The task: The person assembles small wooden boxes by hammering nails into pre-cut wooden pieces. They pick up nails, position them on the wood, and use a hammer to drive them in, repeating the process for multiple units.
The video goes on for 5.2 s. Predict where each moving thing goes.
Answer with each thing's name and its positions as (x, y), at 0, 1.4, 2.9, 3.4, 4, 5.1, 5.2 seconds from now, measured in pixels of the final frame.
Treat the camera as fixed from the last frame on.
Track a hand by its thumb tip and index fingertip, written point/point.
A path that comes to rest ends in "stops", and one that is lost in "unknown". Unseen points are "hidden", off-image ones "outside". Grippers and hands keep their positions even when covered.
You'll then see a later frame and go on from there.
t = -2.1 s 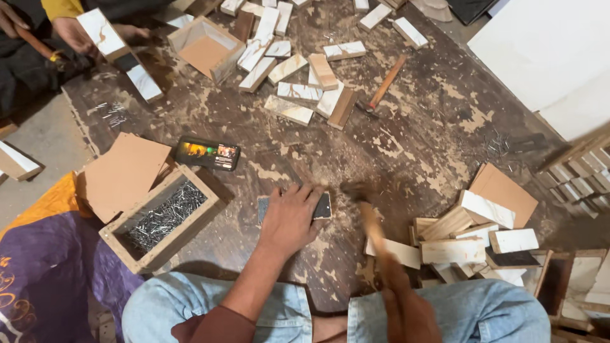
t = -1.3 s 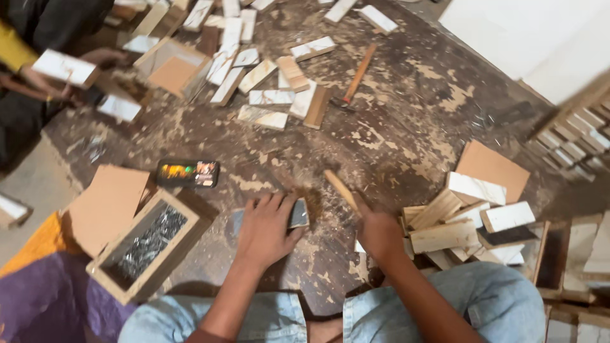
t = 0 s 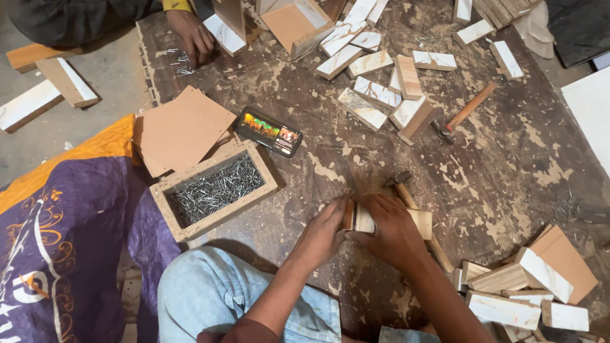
hammer with light wooden handle: (417, 215) (440, 287) (397, 265) (387, 265) (402, 260) (382, 177) (380, 178)
small wooden box with tan base: (360, 216) (392, 223) (392, 224) (394, 223) (397, 217) (379, 211) (379, 211)
left hand: (345, 234)/(346, 194) (340, 217)/(351, 205) (356, 221)/(357, 203) (357, 221)/(355, 199) (361, 219)/(359, 198) (365, 230)/(359, 188) (364, 231)/(360, 189)
right hand: (350, 237)/(357, 199) (441, 336)/(420, 319) (409, 333)/(418, 296) (407, 334)/(413, 294) (405, 317)/(415, 282) (382, 231)/(393, 208) (383, 232)/(394, 210)

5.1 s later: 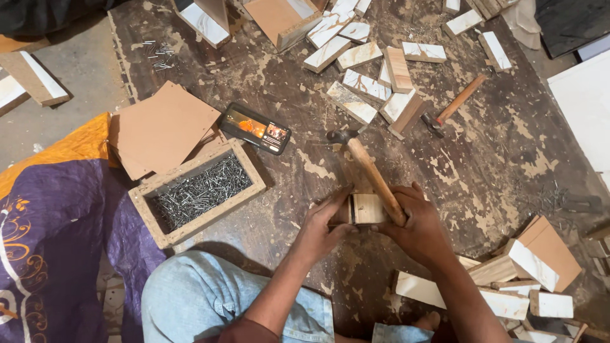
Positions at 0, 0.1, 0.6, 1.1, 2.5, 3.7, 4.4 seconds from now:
hammer with light wooden handle: (372, 173) (370, 175) (372, 184) (416, 213) (385, 261) (441, 248) (419, 249)
small wooden box with tan base: (370, 209) (370, 209) (372, 214) (387, 215) (389, 214) (330, 178) (328, 180)
left hand: (355, 228)/(350, 186) (355, 230)/(350, 187) (357, 234)/(356, 190) (354, 232)/(357, 193) (352, 229)/(353, 190) (339, 211)/(350, 194) (209, 187)/(203, 182)
right hand: (373, 230)/(384, 206) (374, 230)/(385, 208) (376, 235)/(381, 212) (405, 270)/(413, 251) (397, 315)/(408, 276) (435, 286)/(438, 268) (412, 287)/(420, 267)

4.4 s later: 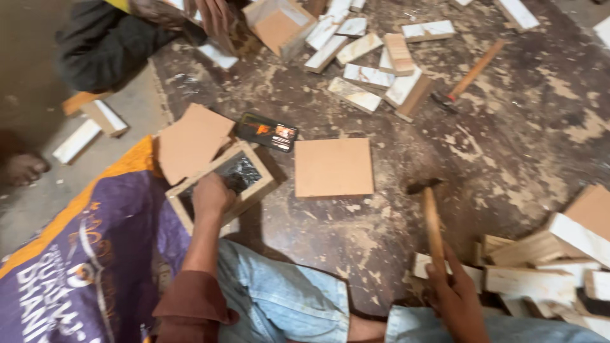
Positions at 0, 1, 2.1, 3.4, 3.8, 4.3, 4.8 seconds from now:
hammer with light wooden handle: (434, 227) (430, 231) (394, 227) (374, 217) (385, 222) (384, 223) (374, 224)
left hand: (228, 185)/(225, 181) (315, 167)/(312, 167) (352, 193)/(354, 187) (326, 201)/(330, 175) (313, 191)/(317, 186) (308, 182)/(309, 175) (313, 192)/(316, 189)
right hand: (427, 265)/(439, 245) (423, 272)/(436, 245) (396, 266)/(404, 243) (379, 259)/(389, 235) (384, 262)/(396, 241) (382, 260)/(394, 236) (373, 263)/(383, 240)

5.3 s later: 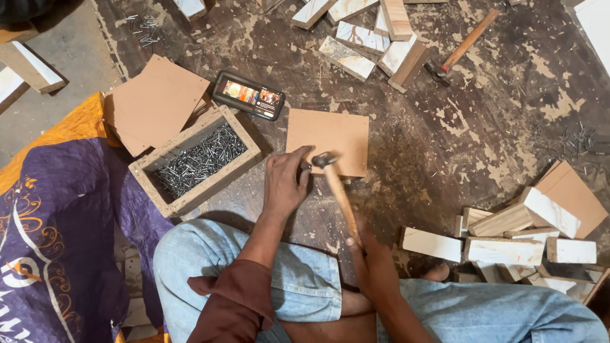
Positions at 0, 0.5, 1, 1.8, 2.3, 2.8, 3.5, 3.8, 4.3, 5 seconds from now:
hammer with light wooden handle: (341, 196) (347, 200) (341, 187) (391, 166) stops
small wooden box with tan base: (327, 143) (328, 143) (328, 143) (385, 182) outside hidden hidden hidden hidden hidden
speckled white laminated wood piece: (346, 58) (346, 58) (346, 58) (346, 58) (346, 58) (346, 58) (346, 58) (333, 75) (320, 180) (299, 185)
veined white laminated wood piece: (362, 37) (362, 37) (362, 37) (362, 37) (362, 37) (362, 37) (362, 37) (338, 55) (347, 175) (344, 129)
left hand: (306, 171)/(309, 146) (296, 175)/(295, 150) (294, 174)/(296, 151) (369, 154)/(363, 135) outside (415, 274)/(419, 264) (329, 182)/(327, 167) (321, 177)/(320, 162) (315, 172)/(310, 154) (298, 173)/(285, 152)
right hand: (352, 240)/(358, 211) (351, 242)/(358, 214) (352, 232)/(360, 204) (448, 261)/(470, 232) outside outside (343, 104)/(356, 53) (331, 92)/(346, 46) (340, 176)/(345, 146) (351, 140)/(356, 120)

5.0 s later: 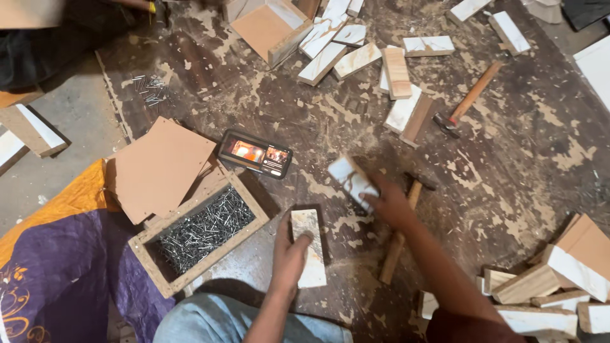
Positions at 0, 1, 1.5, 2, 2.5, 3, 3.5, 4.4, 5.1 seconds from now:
speckled white laminated wood piece: (308, 248) (312, 247) (323, 247) (337, 237) (350, 224) (355, 217) (355, 217) (356, 218) (353, 226)
veined white laminated wood piece: (354, 183) (348, 171) (352, 162) (352, 162) (352, 162) (352, 162) (352, 162) (352, 162) hidden
tan fibreboard sheet: (161, 168) (161, 168) (161, 168) (161, 168) (161, 168) (161, 168) (160, 161) (423, 157) (350, 181)
left hand: (307, 236)/(293, 210) (312, 236)/(295, 207) (321, 241)/(319, 213) (300, 220)/(316, 223) (311, 225)/(308, 213) (255, 204)/(245, 188) (174, 186)/(150, 176) (327, 227)/(326, 200) (327, 233)/(320, 204)
right hand: (361, 195)/(366, 174) (349, 184)/(359, 159) (353, 205)/(335, 182) (373, 244)/(362, 223) (380, 227)/(375, 210) (383, 225)/(388, 204) (387, 218)/(393, 196) (441, 199)/(448, 175) (380, 207)/(382, 183)

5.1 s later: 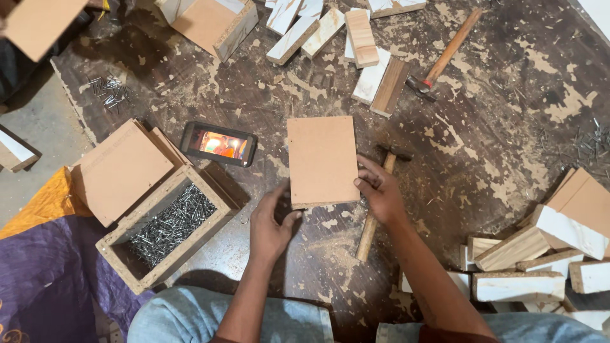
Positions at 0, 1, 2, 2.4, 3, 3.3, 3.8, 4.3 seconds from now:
left hand: (298, 214)/(288, 186) (293, 208)/(295, 200) (195, 201)/(186, 199) (184, 200)/(187, 197) (181, 197)/(182, 192) (188, 198)/(187, 193) (202, 196)/(201, 183) (349, 196)/(354, 192)
right hand: (355, 182)/(356, 157) (358, 198)/(353, 188) (359, 196)/(354, 186) (359, 194)/(355, 185) (360, 197)/(355, 186) (362, 198)/(357, 189) (359, 199)/(357, 191) (360, 200)/(357, 195)

